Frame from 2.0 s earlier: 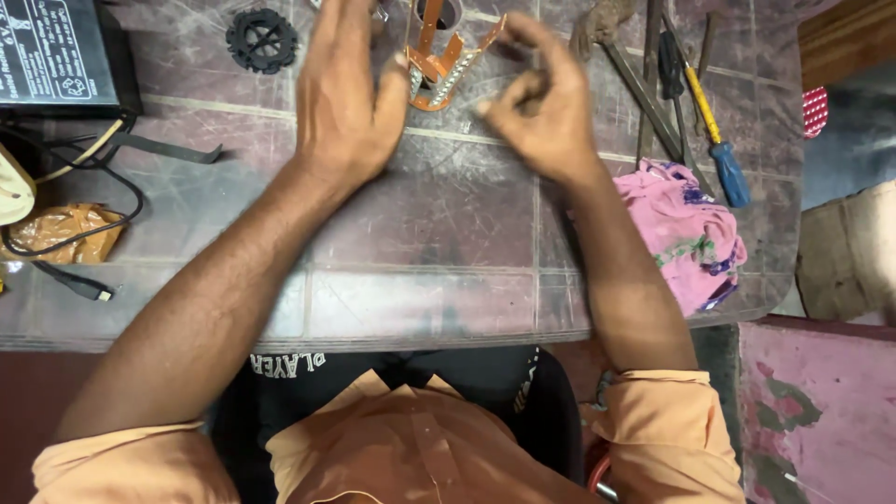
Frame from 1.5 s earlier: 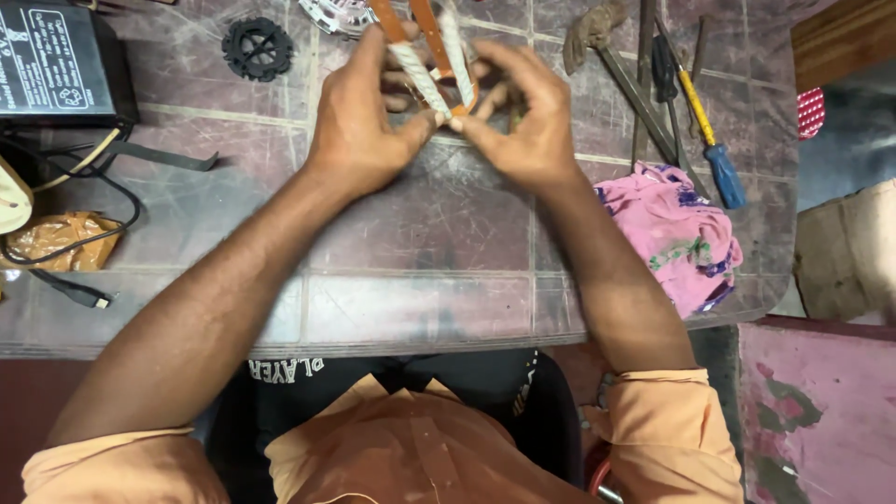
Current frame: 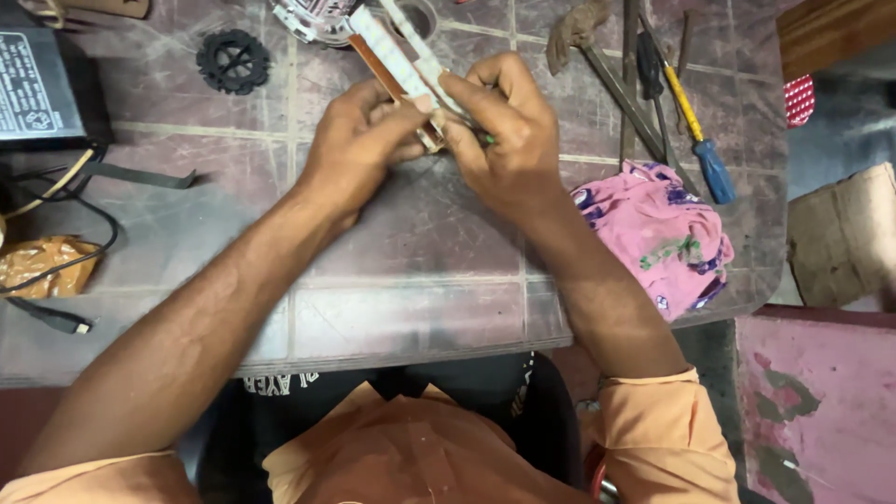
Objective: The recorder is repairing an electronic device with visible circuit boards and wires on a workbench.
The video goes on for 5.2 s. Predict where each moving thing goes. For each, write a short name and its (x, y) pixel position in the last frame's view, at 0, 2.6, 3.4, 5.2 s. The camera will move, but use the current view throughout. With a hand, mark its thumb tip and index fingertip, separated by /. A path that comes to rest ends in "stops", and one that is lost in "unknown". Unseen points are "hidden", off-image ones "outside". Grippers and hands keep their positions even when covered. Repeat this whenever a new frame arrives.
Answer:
orange and white LED strip assembly: (413, 77) outside outside outside
green-handled screwdriver: (486, 139) hidden (499, 103) (541, 109)
left hand: (425, 107)/(424, 90) (437, 226)/(449, 164) (409, 146)/(406, 104) unknown
right hand: (442, 114)/(446, 80) (527, 9)/outside (502, 116)/(496, 101) (534, 105)/(532, 97)

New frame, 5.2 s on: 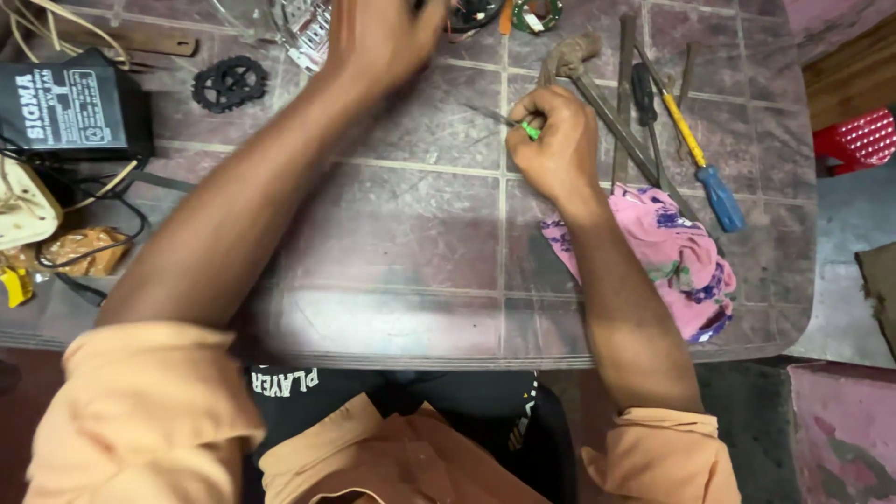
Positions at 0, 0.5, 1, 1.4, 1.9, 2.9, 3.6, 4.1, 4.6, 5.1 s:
green-handled screwdriver: (528, 129) (528, 130) (522, 132) (517, 133) (511, 134) (547, 108) (571, 112) (522, 132) (521, 134) (528, 144)
small black switch with blue wires: hidden hidden hidden hidden (396, 224) (388, 213) (370, 217) stops
right hand: (521, 126)/(519, 118) (518, 127)/(519, 117) (539, 101)/(534, 74) (499, 109)/(494, 101) (473, 137)/(481, 121) (537, 116)/(563, 91) (506, 110)/(523, 101) (474, 124)/(485, 114) (469, 128)/(479, 119) (503, 117)/(513, 111)

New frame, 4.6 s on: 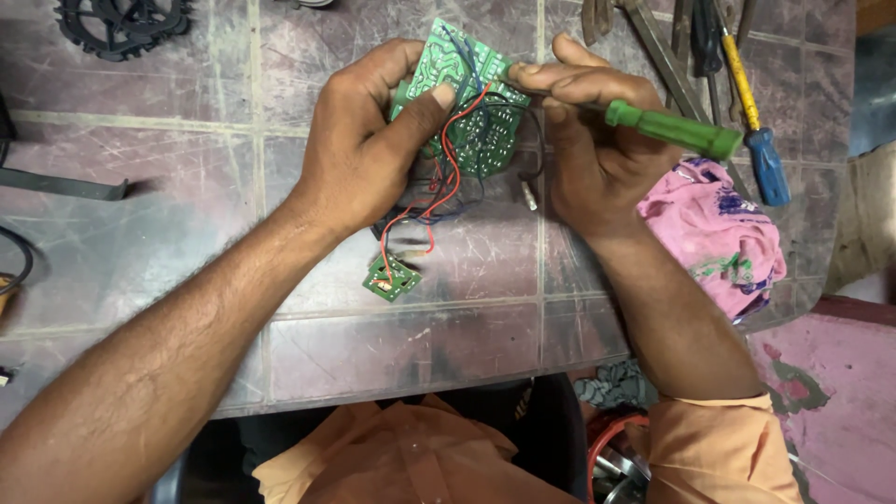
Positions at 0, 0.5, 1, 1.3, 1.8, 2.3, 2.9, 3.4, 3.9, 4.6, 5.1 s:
green-handled screwdriver: (633, 118) (666, 146) (639, 192) (673, 147) (657, 159) (597, 145) (616, 145) (603, 163) (649, 191) (598, 184) (599, 115)
large green circuit board with wires: (463, 92) (470, 81) (437, 52) (446, 60) (467, 80) (477, 93) (480, 95) (485, 99) (488, 104) (470, 67) (465, 68)
small green and orange circuit board: (392, 279) (390, 277) (397, 257) (401, 258) (403, 258) (400, 265) (402, 268) (401, 270) (403, 268) (404, 263) (412, 255)
small black switch with blue wires: (405, 219) (408, 219) (419, 198) (429, 202) (444, 215) (441, 225) (447, 226) (449, 232) (455, 233) (432, 195) (466, 212)
left hand: (448, 94)/(459, 71) (447, 84)/(454, 51) (414, 63)/(406, 30) (425, 69)/(415, 35) (436, 95)/(420, 69) (444, 100)/(433, 82) (437, 88)/(436, 81) (429, 83)/(441, 82) (442, 89)/(453, 89) (417, 57)/(419, 47) (408, 68)/(414, 48)
right hand: (550, 99)/(568, 88) (633, 102)/(644, 90) (555, 117)/(563, 112) (623, 72)/(638, 42) (563, 124)/(565, 108) (509, 118)/(524, 117) (529, 109)/(546, 111) (517, 133)/(534, 134) (577, 151)/(590, 139) (566, 111)/(581, 108) (548, 59)/(570, 44)

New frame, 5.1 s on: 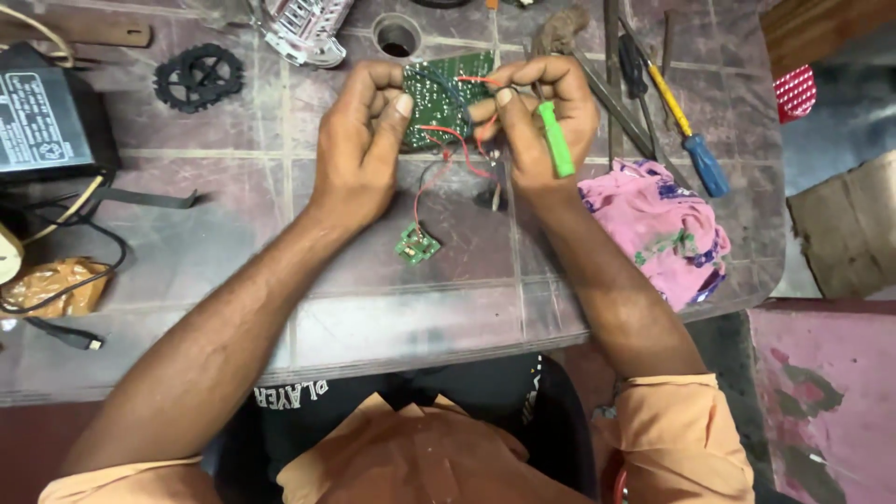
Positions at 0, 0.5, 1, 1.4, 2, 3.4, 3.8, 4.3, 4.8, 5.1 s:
green-handled screwdriver: (552, 123) (551, 115) (540, 130) (537, 129) (551, 108) (562, 109) (535, 121) (568, 146) (513, 155) (510, 166)
large green circuit board with wires: (447, 98) (460, 77) (461, 97) (445, 118) (452, 138) (430, 148) (439, 129) (447, 137) (457, 119) (457, 121)
small green and orange circuit board: (416, 245) (424, 235) (429, 241) (427, 254) (433, 260) (424, 280) (423, 261) (423, 268) (423, 268) (440, 253)
small black switch with blue wires: (455, 208) (480, 214) hidden hidden hidden hidden hidden (260, 83) stops
left hand: (405, 100)/(408, 87) (441, 135)/(487, 110) (457, 129)/(449, 108) (373, 38)/(401, 55) (399, 68)/(418, 60) (376, 115)/(383, 53) (301, 75)/(301, 55) (410, 161)/(438, 142) (455, 193)/(465, 167) (449, 155)/(438, 138)
right hand: (507, 87)/(521, 75) (510, 96)/(527, 80) (500, 104)/(508, 95) (494, 101)/(500, 94) (509, 99)/(516, 88) (520, 101)/(527, 103) (509, 111)/(510, 102) (518, 124)/(523, 108) (494, 142)/(476, 125) (481, 159)/(481, 137)

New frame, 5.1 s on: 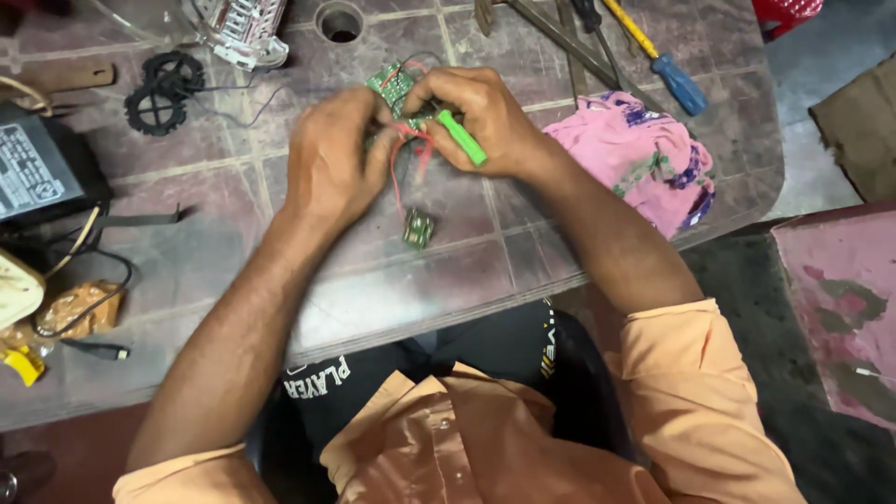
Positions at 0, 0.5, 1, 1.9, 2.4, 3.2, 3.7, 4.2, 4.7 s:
green-handled screwdriver: (455, 130) (424, 149) (438, 150) (440, 172) (457, 165) (512, 79) (512, 91) (479, 89) (524, 49)
large green circuit board with wires: (393, 98) (388, 99) (396, 99) (396, 99) (390, 97) (397, 75) (396, 84) (382, 82) (418, 70)
small green and orange circuit board: (417, 228) (393, 188) (367, 150) (341, 158) hidden hidden hidden hidden hidden
left hand: (396, 132)/(380, 118) (363, 96)/(367, 96) (343, 80)/(364, 85) (308, 82)/(334, 65) (377, 129)/(379, 114) (258, 88)/(268, 60) (339, 75)/(308, 40) (364, 142)/(351, 71) (300, 100)/(290, 91)
right hand: (427, 129)/(419, 108) (405, 142)/(398, 117) (401, 142)/(409, 114) (407, 162)/(406, 136) (421, 141)/(414, 113) (481, 55)/(476, 43) (473, 64)/(474, 45) (427, 98)/(439, 33) (480, 53)/(490, 27)

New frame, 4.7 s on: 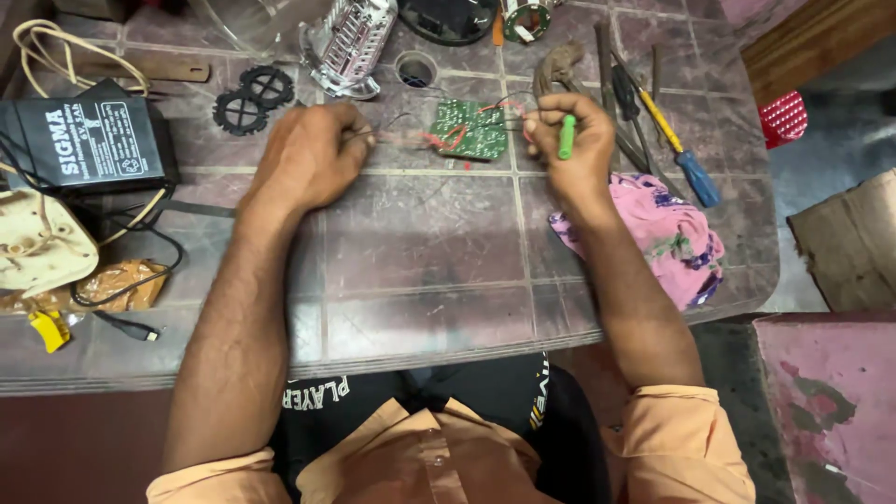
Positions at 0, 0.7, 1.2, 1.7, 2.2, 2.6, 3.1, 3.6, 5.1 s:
green-handled screwdriver: (567, 129) (578, 128) (532, 220) (523, 209) (537, 220) (533, 215) (521, 224) (523, 225) (542, 225)
small green and orange circuit board: hidden (378, 109) (437, 130) (458, 140) (451, 132) (453, 134) (443, 139) stops
left hand: (365, 138)/(357, 129) (355, 93)/(399, 70) (410, 112)/(439, 109) (446, 152)/(465, 124) (437, 146)/(458, 113) (441, 147)/(459, 117) (455, 161)/(453, 114) stops
right hand: (527, 125)/(540, 105) (550, 110)/(559, 101) (499, 199)/(494, 169) (491, 183)/(488, 162) (502, 186)/(499, 175) (496, 188)/(494, 173) (485, 194)/(483, 183) (488, 194)/(485, 182) (506, 197)/(504, 184)

